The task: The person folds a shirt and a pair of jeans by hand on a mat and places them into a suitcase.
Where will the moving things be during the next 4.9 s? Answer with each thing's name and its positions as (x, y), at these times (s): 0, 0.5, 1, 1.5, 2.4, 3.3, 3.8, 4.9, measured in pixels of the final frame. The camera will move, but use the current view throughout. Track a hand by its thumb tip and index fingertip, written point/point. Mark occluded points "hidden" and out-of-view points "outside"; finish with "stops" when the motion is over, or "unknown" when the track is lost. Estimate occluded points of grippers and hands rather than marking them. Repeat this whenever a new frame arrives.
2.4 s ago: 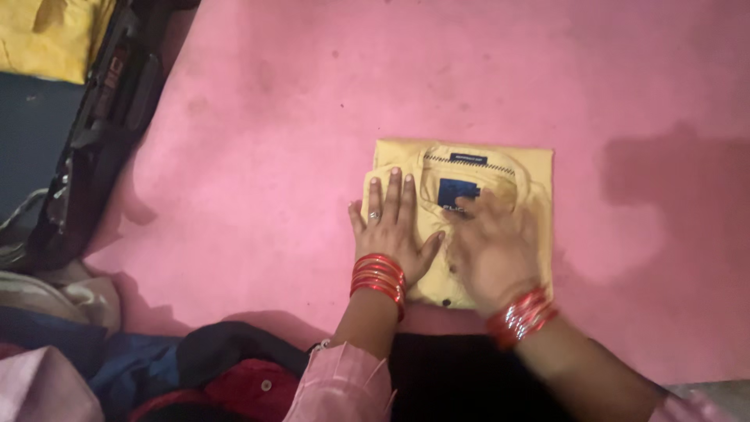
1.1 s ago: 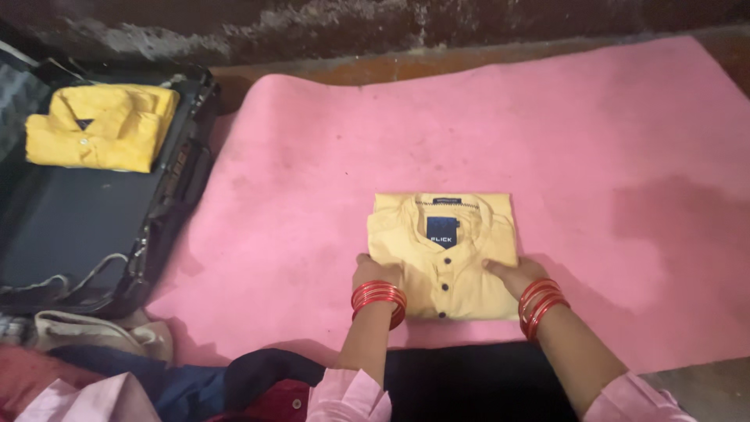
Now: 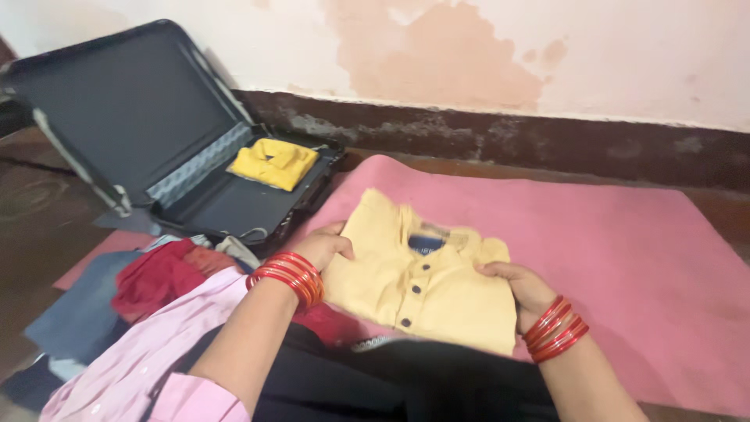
pale yellow folded shirt with dark buttons: (420, 279) (392, 246) (302, 165) (262, 146) (260, 151) stops
medium blue jeans: (80, 314) (80, 314) (80, 314) (80, 314) (80, 314) (80, 314) (80, 314) (123, 247)
left hand: (349, 251)/(362, 230) (322, 232)/(327, 218) (246, 164)/(253, 149) (220, 138)/(221, 126) (268, 158)/(258, 141) (336, 236)/(325, 211) (284, 296)/(269, 260) (68, 269)/(64, 257)
right hand: (478, 267)/(462, 268) (434, 232)/(423, 215) (334, 168)/(333, 153) (284, 162)/(295, 149) (274, 161)/(275, 147) (341, 235)/(336, 210) (285, 297)/(280, 259) (235, 296)/(226, 246)

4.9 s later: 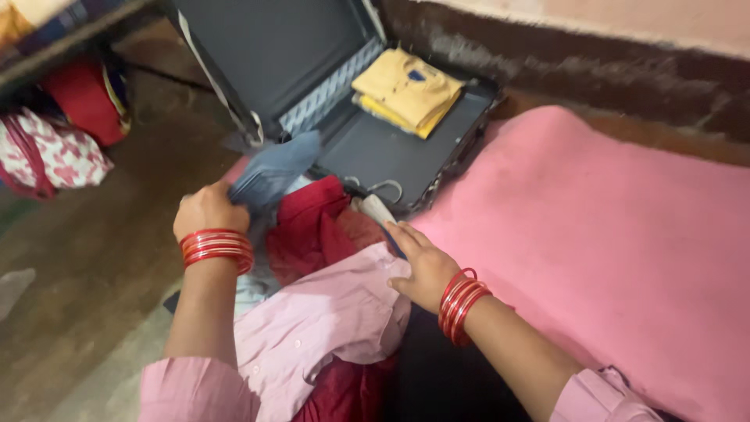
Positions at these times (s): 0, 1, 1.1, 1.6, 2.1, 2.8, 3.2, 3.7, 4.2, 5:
medium blue jeans: (270, 178) (737, 339) (703, 346) (637, 394) (606, 381) (620, 336) (695, 391) (672, 391) (694, 392) (722, 340)
left hand: (233, 207)/(229, 191) (675, 255)/(664, 250) (635, 268)/(626, 264) outside/(662, 370) (607, 392)/(584, 358) (607, 286)/(601, 267) outside/(746, 388) outside/(708, 360) (629, 277)/(675, 276) (571, 176)/(597, 162)
right hand: (393, 285)/(391, 222) outside outside outside/(629, 415) outside/(621, 416) outside outside outside/(728, 416) outside outside

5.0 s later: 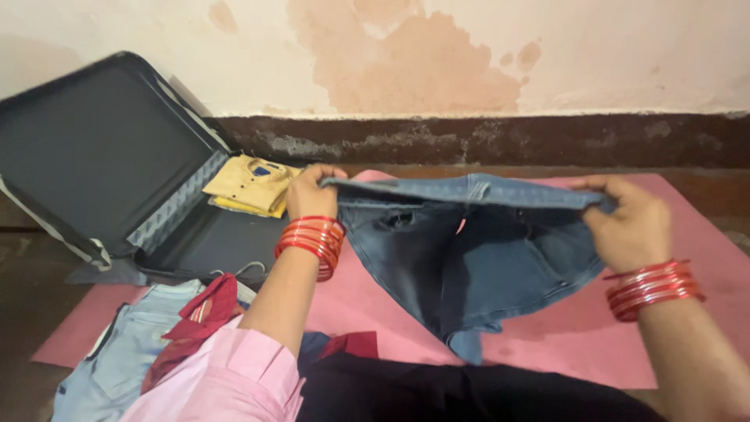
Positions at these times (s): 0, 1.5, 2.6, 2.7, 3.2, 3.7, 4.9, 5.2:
medium blue jeans: (459, 252) (472, 193) (449, 195) (444, 189) (428, 195) (438, 200) (467, 238) (463, 245)
left hand: (332, 188)/(341, 175) (310, 69)/(305, 71) outside outside outside outside (458, 337)/(479, 299) (432, 319)/(429, 315)
right hand: (584, 205)/(579, 182) (659, 69)/(657, 60) (552, 244)/(559, 240) (582, 227)/(593, 233) (655, 232)/(662, 242) outside/(746, 218) (570, 343)/(553, 303) (580, 346)/(558, 313)

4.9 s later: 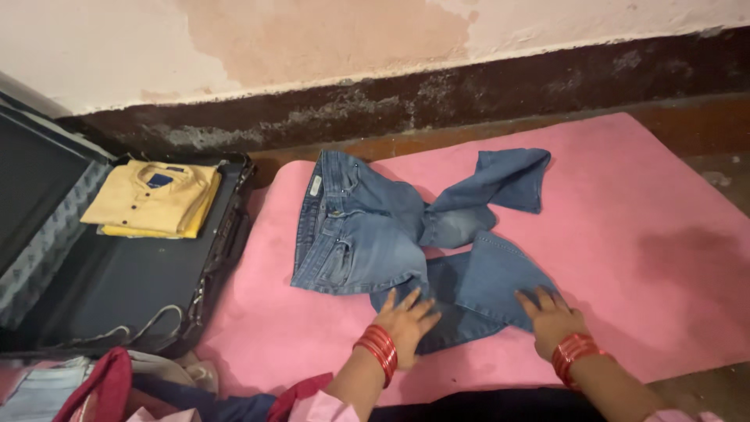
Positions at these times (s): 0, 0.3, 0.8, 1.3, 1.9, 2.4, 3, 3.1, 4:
medium blue jeans: (416, 240) (415, 242) (392, 191) (387, 232) stops
left hand: (421, 362)/(438, 311) (393, 334)/(389, 328) (230, 210)/(228, 213) (348, 361)/(352, 326) (405, 373)/(389, 318) (416, 305)/(407, 272) (412, 315)/(394, 280) (413, 313)/(394, 279) (412, 304)/(388, 277)
right hand: (543, 338)/(519, 295) (552, 336)/(525, 302) (605, 154)/(581, 148) (640, 361)/(614, 326) (621, 408)/(601, 348) (435, 316)/(433, 285) (462, 332)/(469, 291) (492, 317)/(505, 281) (506, 296)/(544, 275)

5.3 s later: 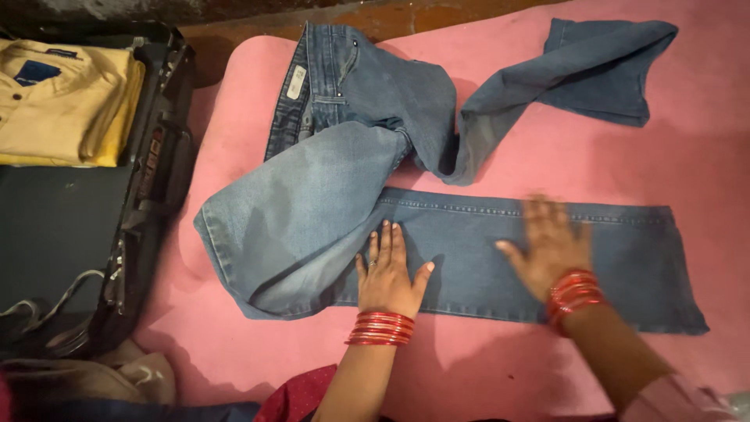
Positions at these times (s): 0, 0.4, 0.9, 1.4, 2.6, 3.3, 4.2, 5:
medium blue jeans: (393, 158) (393, 158) (393, 158) (393, 158) (394, 246) (405, 250) (329, 213) (336, 213)
left hand: (431, 264)/(391, 224) (423, 261)/(391, 216) (415, 257)/(379, 213) (338, 198)/(281, 143) (304, 285)/(260, 247) (282, 254)/(244, 233) (384, 310)/(377, 282) (397, 306)/(407, 278)
right hand: (499, 242)/(530, 195) (558, 264)/(599, 230) (451, 258)/(465, 211) (487, 245)/(490, 202) (459, 296)/(487, 217) (416, 242)/(425, 210) (536, 284)/(537, 266) (693, 277)/(676, 254)

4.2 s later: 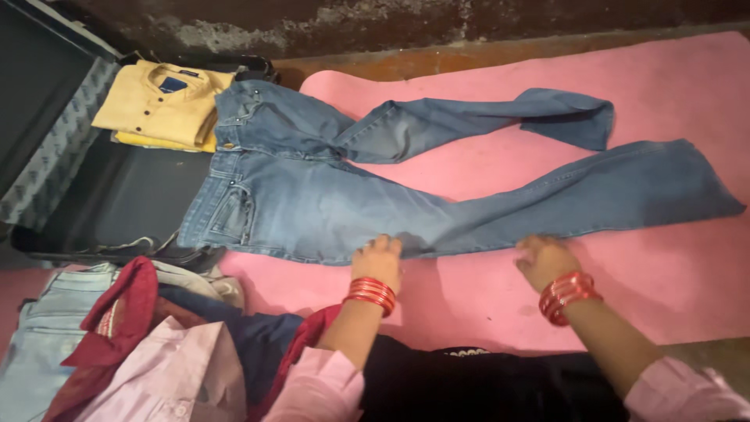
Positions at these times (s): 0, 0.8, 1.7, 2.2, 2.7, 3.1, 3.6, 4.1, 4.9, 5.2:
medium blue jeans: (363, 188) (369, 196) (369, 202) (371, 195) (361, 193) stops
left hand: (396, 266)/(393, 243) (407, 268)/(417, 248) (399, 270)/(410, 249) (402, 275)/(417, 249) (402, 233)/(381, 203) (389, 231)/(363, 201) (391, 232)/(362, 203) (383, 232)/(361, 201) stops
right hand: (516, 255)/(519, 244) (644, 260)/(633, 243) (608, 239)/(591, 216) (716, 284)/(690, 256) (460, 265)/(468, 228) (479, 234)/(519, 207) (485, 207)/(506, 193) (392, 248)/(391, 215) (391, 242)/(400, 205) (399, 251)/(401, 213)

